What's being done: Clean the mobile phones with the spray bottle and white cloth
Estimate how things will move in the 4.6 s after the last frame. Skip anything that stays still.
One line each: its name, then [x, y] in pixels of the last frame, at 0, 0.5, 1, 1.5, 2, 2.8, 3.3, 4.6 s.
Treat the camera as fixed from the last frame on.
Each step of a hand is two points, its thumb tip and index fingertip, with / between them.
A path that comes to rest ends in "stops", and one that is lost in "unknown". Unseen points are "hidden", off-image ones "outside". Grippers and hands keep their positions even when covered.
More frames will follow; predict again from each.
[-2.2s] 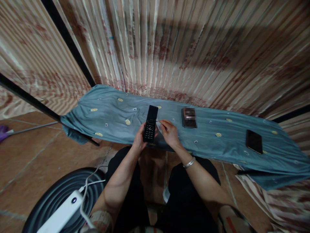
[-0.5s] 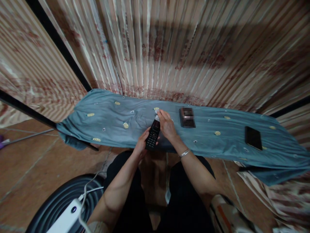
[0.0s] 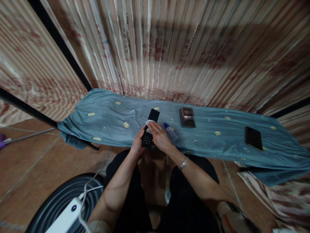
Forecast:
black flip phone: [151, 127] [153, 129] [154, 132] [154, 131] [152, 128] [149, 126] [151, 129] [148, 128]
small white cloth: [149, 123] [155, 117] [154, 124] [165, 116] [160, 118] [153, 129] [153, 128] [152, 132]
left hand: [145, 129]/[147, 125] [148, 130]/[150, 126] [151, 132]/[152, 128] [149, 132]/[151, 128] [146, 130]/[147, 125] [143, 128]/[145, 125] [148, 128]/[148, 126] [143, 129]/[146, 126]
right hand: [154, 134]/[146, 123] [158, 127]/[151, 117] [157, 126]/[151, 120] [165, 114]/[162, 115] [159, 117]/[157, 120] [152, 128]/[150, 129] [153, 125]/[156, 127] [153, 129]/[154, 130]

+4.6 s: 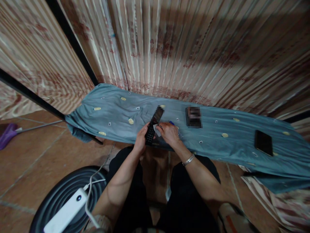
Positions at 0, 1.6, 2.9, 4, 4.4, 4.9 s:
small white cloth: [156, 129] [150, 127] [156, 125] [158, 127] [164, 119] [157, 123]
right hand: [158, 127]/[159, 128] [154, 131]/[147, 125] [159, 131]/[153, 123] [163, 130]/[156, 127] [168, 123]/[162, 119] [160, 130]/[154, 124]

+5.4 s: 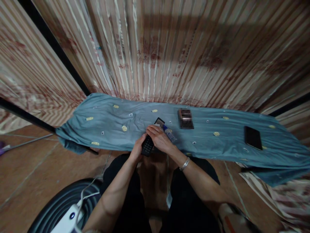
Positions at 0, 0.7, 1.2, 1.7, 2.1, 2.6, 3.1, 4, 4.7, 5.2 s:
black flip phone: [152, 137] [151, 135] [150, 130] [143, 129] [147, 130] [151, 132] [144, 131] [147, 132] [143, 133] [146, 133]
small white cloth: [156, 126] [163, 121] [156, 127] [148, 139] [155, 129] [147, 131] [149, 131] [150, 125] [141, 130] [144, 128]
left hand: [147, 134]/[150, 132] [144, 134]/[148, 132] [144, 132]/[147, 129] [139, 130]/[140, 127] [141, 131]/[144, 127] [145, 133]/[148, 131] [137, 130]/[141, 127] [141, 131]/[145, 129] [136, 133]/[140, 129] [135, 131]/[144, 128]
right hand: [151, 136]/[144, 132] [161, 116]/[159, 119] [154, 121]/[153, 123] [148, 137]/[144, 133] [156, 130]/[155, 124] [150, 135]/[144, 130] [154, 136]/[147, 130] [155, 127]/[151, 123] [147, 136]/[139, 133] [150, 137]/[142, 130]

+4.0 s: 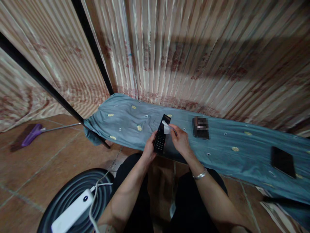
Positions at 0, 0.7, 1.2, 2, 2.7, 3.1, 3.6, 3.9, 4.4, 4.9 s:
black flip phone: [162, 133] [158, 134] [161, 134] [156, 133] [152, 132] [150, 131] [154, 132] [155, 134] [163, 137] [166, 140]
small white cloth: [166, 127] [156, 131] [160, 130] [152, 139] [152, 143] [163, 137] [162, 136] [160, 136] [172, 126] [176, 124]
right hand: [171, 130]/[166, 125] [162, 138]/[154, 133] [164, 139]/[157, 131] [157, 148]/[148, 142] [158, 151]/[150, 148] [169, 143]/[162, 139] [165, 143]/[159, 138] [166, 144]/[159, 137] [175, 131]/[170, 126] [179, 128]/[174, 123]

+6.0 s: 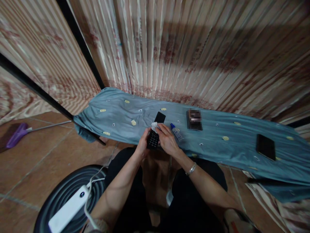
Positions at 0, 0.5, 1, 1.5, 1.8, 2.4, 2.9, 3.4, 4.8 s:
black flip phone: [156, 130] [156, 129] [153, 128] [157, 130] [153, 128] [156, 129] [150, 129] [152, 130] [150, 129]
left hand: [148, 127]/[155, 126] [148, 126]/[155, 126] [144, 126]/[150, 125] [149, 127]/[156, 127] [143, 126]/[150, 125] [147, 126]/[154, 126] [143, 127]/[149, 126] [145, 127]/[151, 127] [139, 125]/[148, 125]
right hand: [160, 135]/[153, 128] [159, 136]/[151, 132] [161, 136]/[153, 132] [159, 136]/[151, 131] [163, 135]/[155, 132] [163, 132]/[156, 129] [158, 134]/[150, 129] [155, 134]/[147, 128] [154, 134]/[146, 130]

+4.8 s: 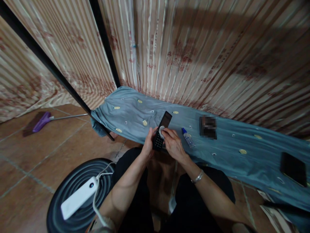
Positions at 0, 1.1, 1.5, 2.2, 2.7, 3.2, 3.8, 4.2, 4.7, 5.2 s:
black flip phone: [162, 131] [155, 127] [155, 127] [162, 130] [163, 130] [162, 130] [160, 130] [165, 132] [168, 135] [168, 138]
small white cloth: [162, 131] [152, 143] [158, 140] [167, 131] [164, 132] [160, 135] [162, 135] [164, 132] [166, 128] [171, 125]
left hand: [152, 126]/[160, 127] [144, 127]/[153, 124] [148, 127]/[153, 125] [157, 130]/[160, 126] [156, 130]/[161, 127] [155, 129]/[160, 128] [154, 128]/[158, 127] [159, 130]/[163, 129] [163, 132]/[166, 131] [168, 136]/[168, 133]
right hand: [165, 137]/[158, 131] [157, 151]/[149, 146] [163, 146]/[155, 140] [171, 136]/[164, 130] [168, 139]/[161, 133] [164, 142]/[156, 136] [166, 141]/[158, 134] [168, 138]/[160, 131] [170, 136]/[163, 128] [175, 128]/[170, 123]

